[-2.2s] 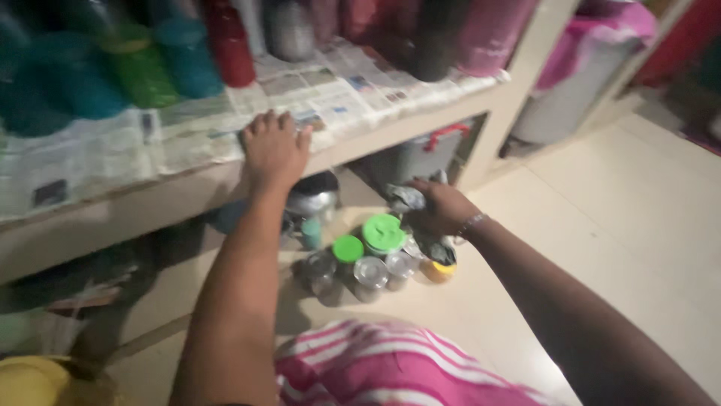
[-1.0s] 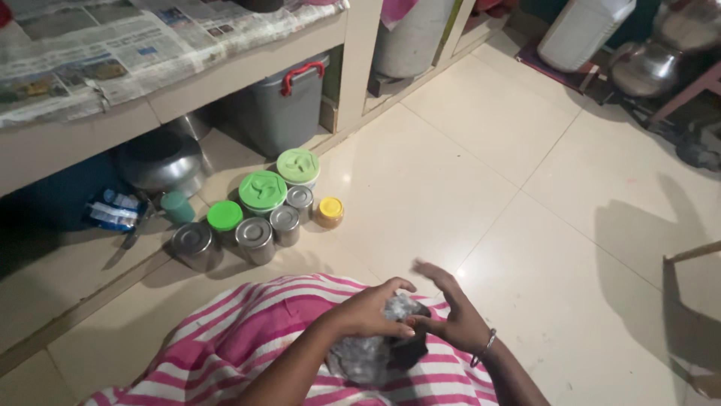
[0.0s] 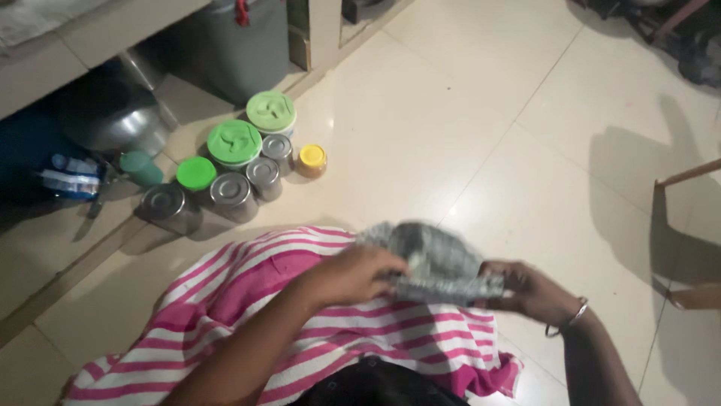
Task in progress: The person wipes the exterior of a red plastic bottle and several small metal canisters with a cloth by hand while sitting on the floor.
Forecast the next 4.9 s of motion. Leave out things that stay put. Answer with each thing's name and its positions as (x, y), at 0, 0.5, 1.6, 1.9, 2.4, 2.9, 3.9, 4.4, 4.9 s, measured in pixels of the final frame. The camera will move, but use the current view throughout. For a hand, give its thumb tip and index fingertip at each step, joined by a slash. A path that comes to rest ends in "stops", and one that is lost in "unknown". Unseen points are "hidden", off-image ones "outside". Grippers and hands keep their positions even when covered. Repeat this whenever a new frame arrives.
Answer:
grey patterned cloth: (434, 265) (416, 292) (400, 265) (417, 274) (402, 280) stops
steel canister: (169, 209) (169, 209) (169, 209) (169, 209) (169, 209) (160, 207) (175, 222) (184, 213) (175, 218)
left hand: (390, 289)/(406, 276) (408, 294)/(414, 266) (386, 241)/(400, 243) (404, 242)/(410, 243) (239, 205)/(194, 187) (231, 205)/(184, 190) (213, 218)/(204, 202) (207, 216)/(211, 207) (219, 210)/(208, 194)
right hand: (479, 307)/(478, 295) (456, 292)/(467, 286) (399, 287)/(411, 257) (416, 263)/(405, 262) (416, 273)/(403, 278) (413, 270)/(396, 273) stops

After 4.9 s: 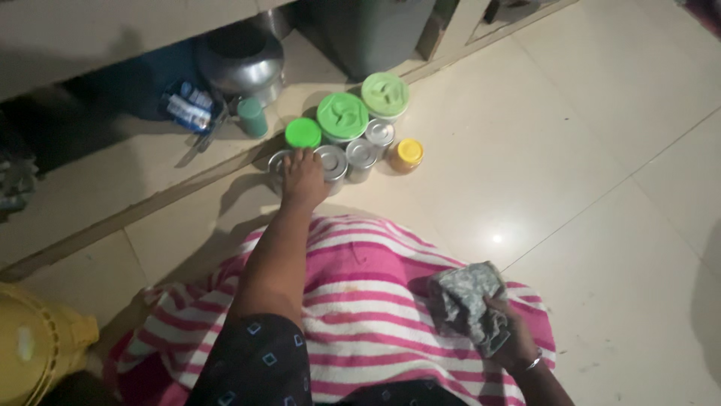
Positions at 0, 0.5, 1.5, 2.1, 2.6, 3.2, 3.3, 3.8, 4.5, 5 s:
grey patterned cloth: (471, 302) (467, 305) (470, 304) (589, 324) (472, 310) (489, 304) (489, 308) (472, 321) (476, 304) (481, 311)
steel canister: (282, 170) (284, 172) (324, 189) (471, 300) (441, 284) (473, 308) (475, 303) (453, 299) (456, 284) (458, 294)
left hand: (320, 176)/(315, 157) (318, 199)/(316, 158) (325, 199)/(318, 158) (462, 288)/(451, 257) (440, 291)/(432, 269) (473, 329)/(475, 273) (483, 324)/(478, 276) (460, 299)/(452, 278) (464, 270)/(445, 259) (471, 296)/(453, 274)
right hand: (489, 298)/(472, 297) (486, 300)/(467, 296) (492, 301)/(470, 293) (639, 350)/(614, 323) (459, 315)/(490, 282) (499, 264)/(487, 277) (506, 271)/(493, 276) (468, 306)/(485, 288) (446, 330)/(469, 295) (496, 276)/(499, 279)

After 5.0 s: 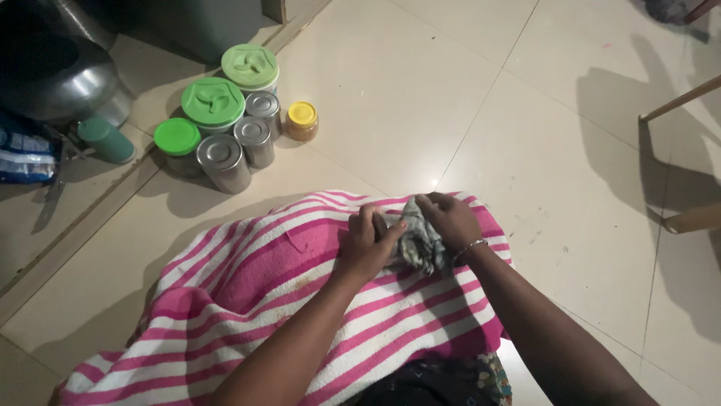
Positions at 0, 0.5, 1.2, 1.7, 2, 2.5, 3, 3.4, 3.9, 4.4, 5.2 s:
grey patterned cloth: (419, 237) (398, 245) (406, 239) (406, 243) (415, 228) (410, 250) (420, 236) (437, 257) (444, 253) (425, 262) (435, 253)
steel canister: (391, 231) (386, 232) (388, 227) (390, 228) (412, 241) (394, 235) (398, 232) (405, 252) (429, 263) (413, 244) (413, 246)
left hand: (403, 227)/(381, 215) (386, 208)/(368, 215) (402, 246)/(400, 221) (398, 226)/(378, 208) (416, 253)/(403, 215) (386, 214)/(373, 214) (401, 232)/(390, 208) (394, 225)/(393, 230) (430, 261)/(419, 227) (421, 236)/(408, 220) (406, 224)/(400, 227)
right hand: (419, 197)/(423, 200) (393, 263)/(407, 221) (404, 223)/(399, 207) (409, 221)/(404, 208) (400, 206)/(398, 213) (418, 248)/(421, 215) (421, 214)/(414, 210) (433, 275)/(442, 236) (438, 224)/(430, 221) (438, 246)/(431, 226) (426, 276)/(429, 241)

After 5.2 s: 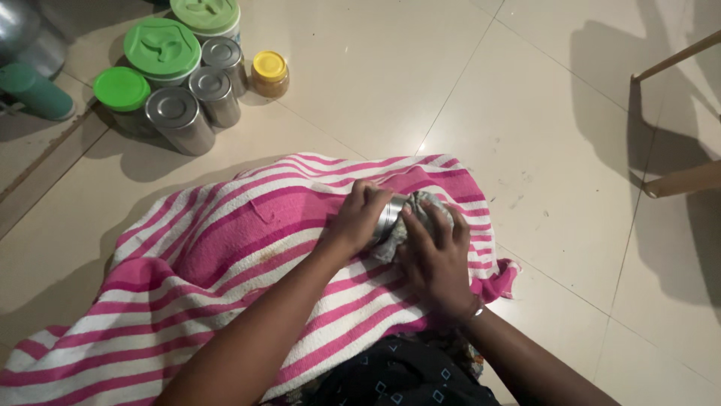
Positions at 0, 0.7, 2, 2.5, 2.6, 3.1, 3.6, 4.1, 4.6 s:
grey patterned cloth: (411, 223) (395, 207) (413, 220) (427, 216) (413, 227) (421, 214) (411, 212) (405, 220) (411, 223)
steel canister: (390, 217) (373, 214) (384, 221) (412, 232) (392, 215) (399, 206) (387, 205) (384, 209) (384, 211)
left hand: (383, 193)/(376, 197) (370, 180)/(366, 183) (375, 188)/(386, 197) (417, 237)/(401, 194) (404, 216)/(391, 188) (410, 222)/(383, 171) (403, 215)/(383, 178) (387, 193)/(377, 183) (394, 202)/(384, 188)
right hand: (401, 247)/(405, 211) (390, 219)/(386, 186) (406, 230)/(398, 200) (414, 189)/(407, 190) (421, 211)/(410, 190) (425, 189)/(422, 184) (418, 195)/(408, 179) (422, 193)/(418, 186) (418, 200)/(408, 186)

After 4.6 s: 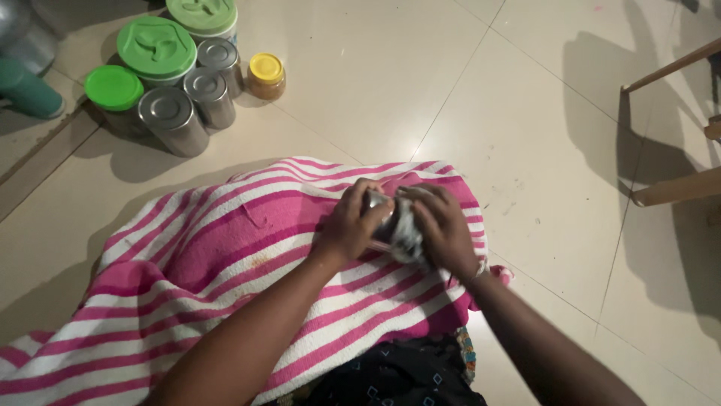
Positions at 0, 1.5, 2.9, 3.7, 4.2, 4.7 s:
grey patterned cloth: (408, 229) (395, 222) (411, 215) (403, 201) (399, 203) (382, 200)
steel canister: (382, 217) (377, 203) (407, 235) (385, 201) (364, 202) (369, 216)
left hand: (392, 208)/(382, 193) (390, 194)/(375, 185) (409, 233)/(388, 187) (393, 203)/(371, 172) (358, 176)/(354, 182) (364, 181)/(363, 186)
right hand: (415, 206)/(406, 191) (391, 197)/(394, 180) (399, 187)/(395, 193) (400, 175)/(397, 171) (372, 231)/(377, 191) (377, 171)/(381, 172)

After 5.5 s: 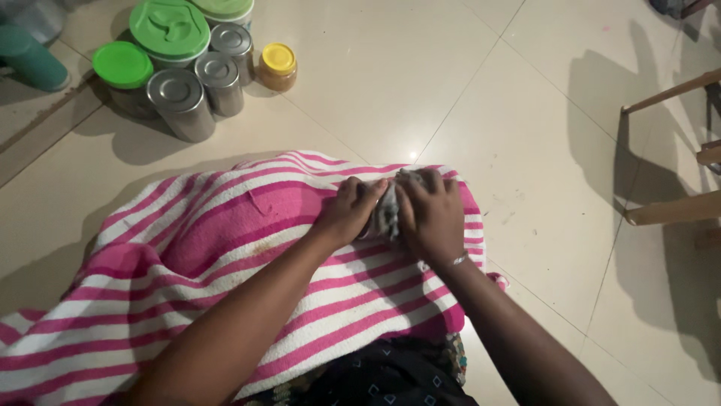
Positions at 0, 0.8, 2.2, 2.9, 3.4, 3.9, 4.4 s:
grey patterned cloth: (394, 209) (403, 214) (396, 209) (398, 208) (392, 216) (393, 199) (404, 193)
steel canister: (375, 214) (367, 207) (371, 199) (382, 218) (372, 217) (372, 199) (388, 210)
left hand: (385, 182)/(365, 190) (357, 182)/(356, 190) (360, 173)/(360, 184) (387, 200)/(372, 200) (376, 186)/(360, 191) (385, 188)/(362, 174) (387, 189)/(364, 176)
right hand: (399, 193)/(398, 177) (378, 228)/(376, 200) (375, 240)/(379, 203) (402, 194)/(396, 177) (398, 199)/(401, 181) (397, 179)/(403, 167) (404, 164)/(407, 167)

